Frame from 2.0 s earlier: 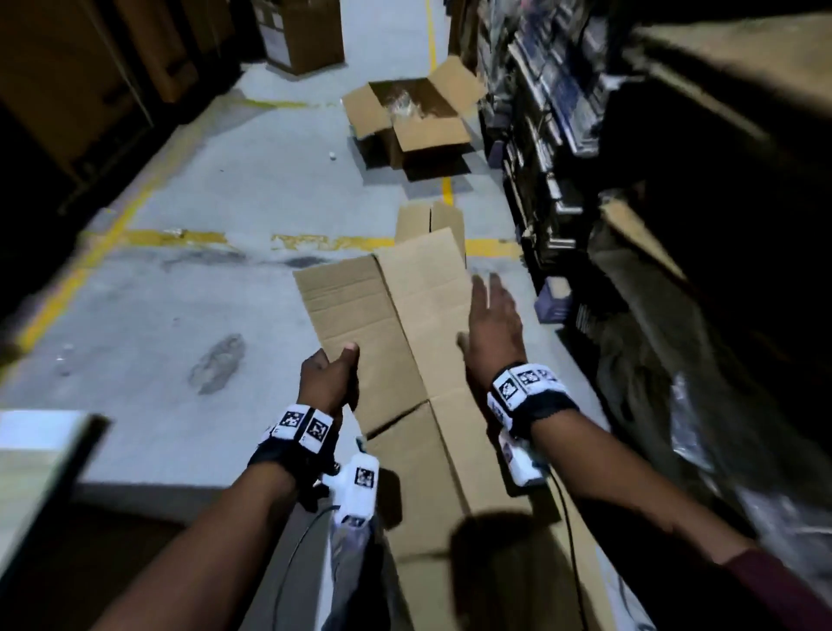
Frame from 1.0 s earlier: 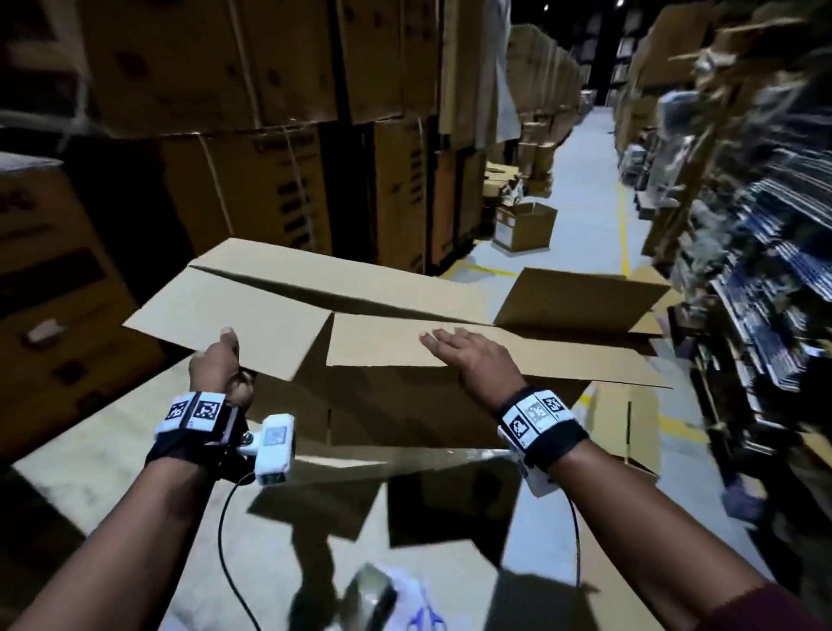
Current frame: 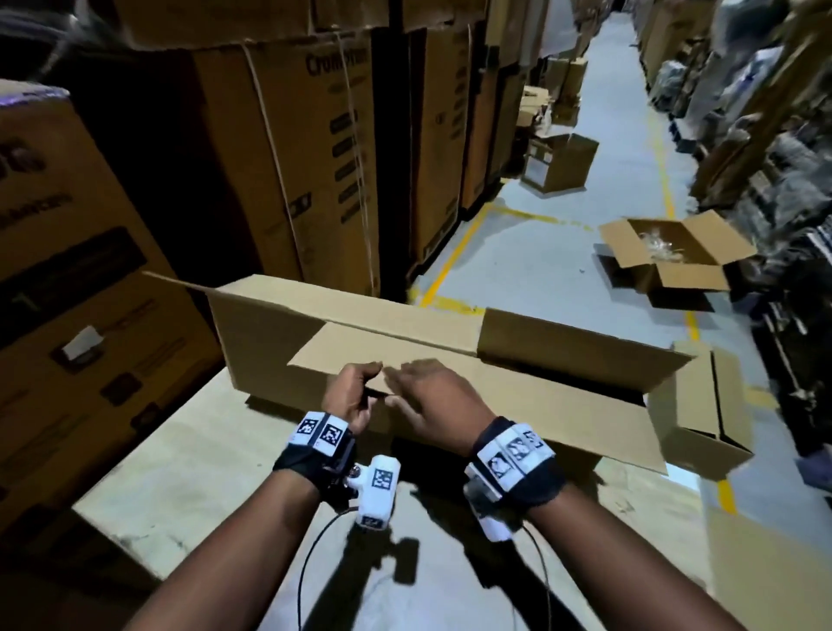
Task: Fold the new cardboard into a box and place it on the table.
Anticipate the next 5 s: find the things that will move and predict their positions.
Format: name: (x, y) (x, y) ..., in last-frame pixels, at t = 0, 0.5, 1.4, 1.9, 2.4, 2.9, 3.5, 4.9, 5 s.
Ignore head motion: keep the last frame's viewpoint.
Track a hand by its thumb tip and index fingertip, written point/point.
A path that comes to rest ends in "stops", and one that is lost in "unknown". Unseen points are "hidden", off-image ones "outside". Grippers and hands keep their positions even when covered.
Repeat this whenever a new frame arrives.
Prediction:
long brown cardboard box: (422, 364) (362, 363) (324, 354) (345, 417) (355, 418) (325, 429) (327, 417) (288, 429) (258, 431)
left hand: (386, 372)/(393, 375) (326, 362)/(318, 367) (291, 351)/(292, 353) (311, 444)/(301, 462) (373, 459)/(380, 430) (381, 501)/(377, 505) (332, 484)/(333, 493) (186, 463)/(241, 432) (183, 442)/(210, 420)
right hand: (397, 399)/(391, 367) (517, 423)/(557, 425) (620, 409)/(657, 424) (574, 431)/(594, 426) (556, 444)/(571, 418) (512, 460)/(541, 417) (431, 496)/(503, 462) (306, 549)/(308, 497) (286, 483)/(311, 485)

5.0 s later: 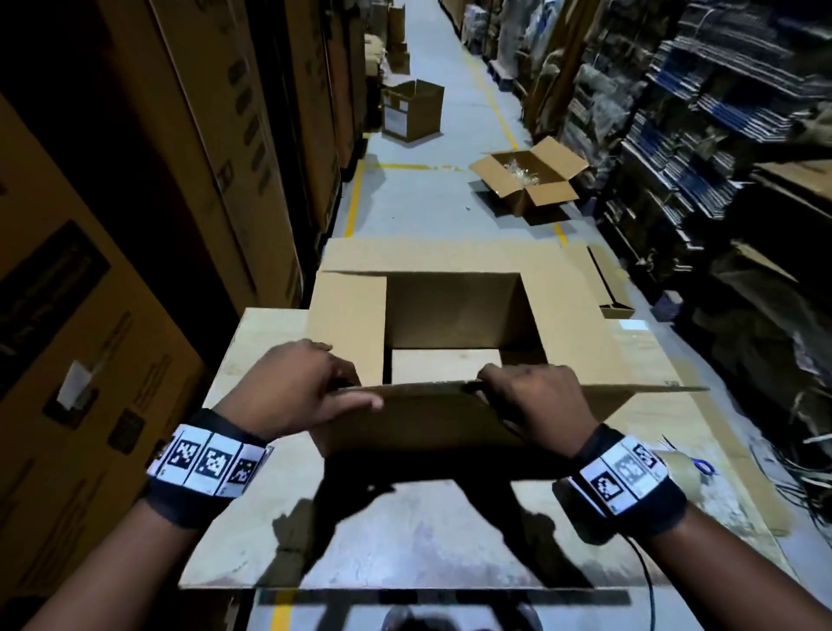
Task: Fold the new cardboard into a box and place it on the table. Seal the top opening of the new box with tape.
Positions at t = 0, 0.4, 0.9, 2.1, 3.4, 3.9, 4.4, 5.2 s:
long brown cardboard box: (455, 354) (445, 361) (447, 364) (413, 368) (447, 378) stops
roll of clear packing tape: (682, 475) (682, 475) (682, 475) hidden (683, 470) (715, 459) (817, 415) (416, 314)
left hand: (378, 395)/(349, 385) (425, 391)/(419, 349) (499, 380)/(488, 348) (531, 355)/(491, 286) (701, 436)/(686, 426) (671, 438)/(685, 460) (729, 395)/(727, 394) (311, 308)/(309, 316)
right hand: (478, 395)/(496, 389) (449, 392)/(457, 357) (570, 300)/(586, 280) (567, 363)/(565, 328) (664, 482)/(674, 472) (710, 473)/(723, 459) (816, 442)/(831, 417) (413, 302)/(419, 307)

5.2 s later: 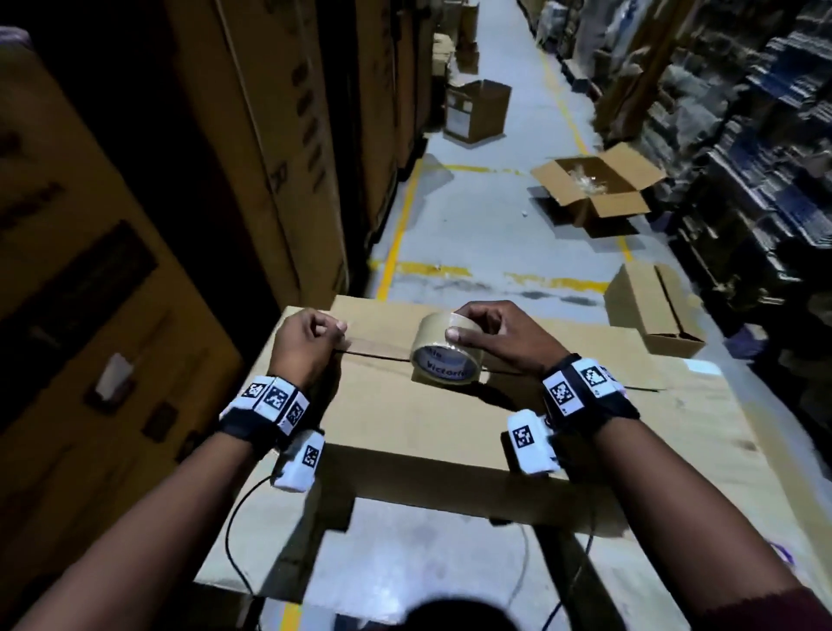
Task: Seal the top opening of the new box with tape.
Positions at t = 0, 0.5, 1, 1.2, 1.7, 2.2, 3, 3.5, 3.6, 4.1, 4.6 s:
roll of clear packing tape: (447, 347) (392, 346) (384, 349) (385, 351) (390, 353) (391, 351) (477, 358) (662, 386) (695, 393) (708, 395) (706, 422)
left hand: (341, 324)/(338, 332) (308, 348)/(306, 352) (316, 354)/(312, 363) (319, 363)/(300, 362) (318, 366)/(327, 353) (382, 390)/(364, 325) (410, 380)/(407, 325) stops
right hand: (447, 332)/(453, 337) (388, 329)/(391, 335) (381, 332)/(387, 344) (381, 335)/(391, 349) (386, 338)/(401, 355) (382, 336)/(419, 358) (466, 331)/(497, 361) (640, 342)/(657, 378) (666, 347)/(680, 381) (663, 356)/(725, 376) (657, 372)/(714, 399)

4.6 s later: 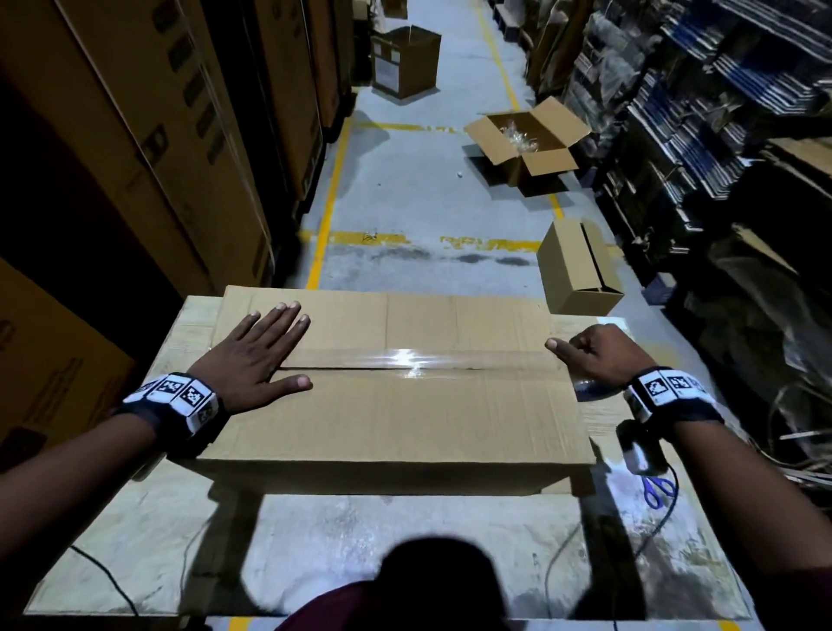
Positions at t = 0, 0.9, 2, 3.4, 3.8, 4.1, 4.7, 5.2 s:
long brown cardboard box: (390, 386) (389, 391) (485, 417) (426, 414) (455, 412) (461, 407) stops
roll of clear packing tape: (591, 386) hidden hidden (582, 396) (583, 402) (582, 402) (632, 379) (638, 366)
blue-handled scissors: (657, 489) (657, 489) (657, 489) (657, 489) (657, 489) (643, 473) (665, 437) (591, 415)
left hand: (306, 378)/(304, 318) (320, 415)/(334, 348) (595, 419)/(537, 355) (553, 372)/(521, 300) (575, 380)/(575, 364) (564, 379)/(564, 375) (616, 385)/(617, 370) (621, 369)/(626, 356)
right hand: (550, 341)/(600, 363) (542, 342)/(576, 375) (550, 340)/(569, 369) (575, 368)/(567, 390) (650, 478)/(662, 465) (660, 495)/(661, 483) (668, 443)/(658, 438) (595, 413)/(577, 406)

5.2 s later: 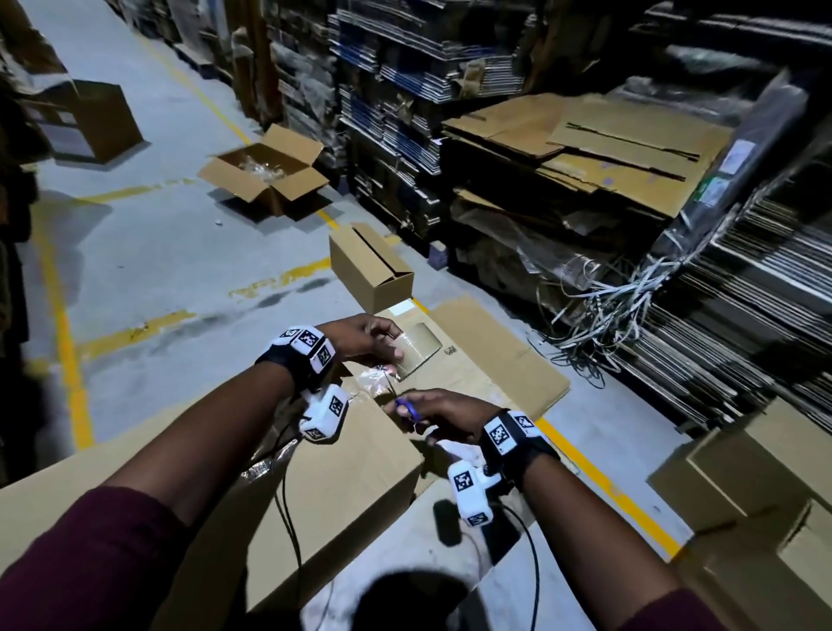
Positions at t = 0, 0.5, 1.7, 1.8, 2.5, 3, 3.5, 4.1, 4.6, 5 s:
roll of clear packing tape: (412, 347) (422, 341) (362, 307) (359, 310) (376, 323) (394, 355) (388, 398) (394, 403) (375, 367) (374, 367)
blue-handled scissors: (404, 406) (409, 388) (454, 402) stops
left hand: (401, 357)/(402, 343) (403, 360)/(404, 346) (355, 334)/(352, 318) (353, 335)/(349, 319) (363, 345)/(364, 329) (353, 349)/(380, 334) (348, 376)/(357, 368) (318, 328)/(321, 326) (301, 332)/(309, 331) (297, 334)/(311, 323)
right hand: (399, 407)/(386, 409) (407, 399)/(396, 402) (379, 365)/(378, 376) (361, 380)/(374, 387) (377, 371)/(375, 373) (410, 382)/(421, 315) (395, 444)/(406, 416) (388, 367)/(395, 394) (372, 336)/(371, 355) (371, 336)/(375, 355)

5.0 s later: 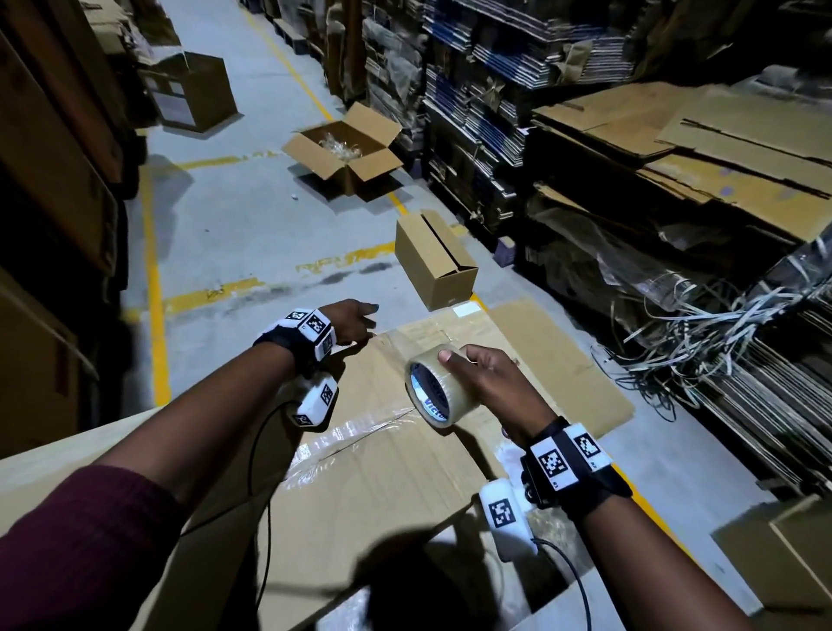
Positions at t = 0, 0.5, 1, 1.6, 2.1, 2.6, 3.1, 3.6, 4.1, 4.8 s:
roll of clear packing tape: (441, 386) (437, 395) (528, 532) (506, 549) (499, 557) (495, 554) stops
left hand: (361, 330)/(375, 319) (389, 335)/(375, 350) (390, 335)/(374, 338) (389, 334)/(371, 351) (417, 388)/(380, 339) (389, 357)/(379, 340) (378, 348)/(392, 342) (379, 349)/(396, 351) (374, 353)/(349, 349) (413, 409)/(379, 372)
right hand: (442, 352)/(443, 373) (432, 366)/(438, 401) (521, 467)/(534, 508) (501, 506)/(511, 528) (482, 516)/(509, 512) (441, 433)/(446, 444) (395, 359)/(408, 366) (423, 416)/(452, 452) (423, 549)/(452, 430) (512, 423)/(519, 422)

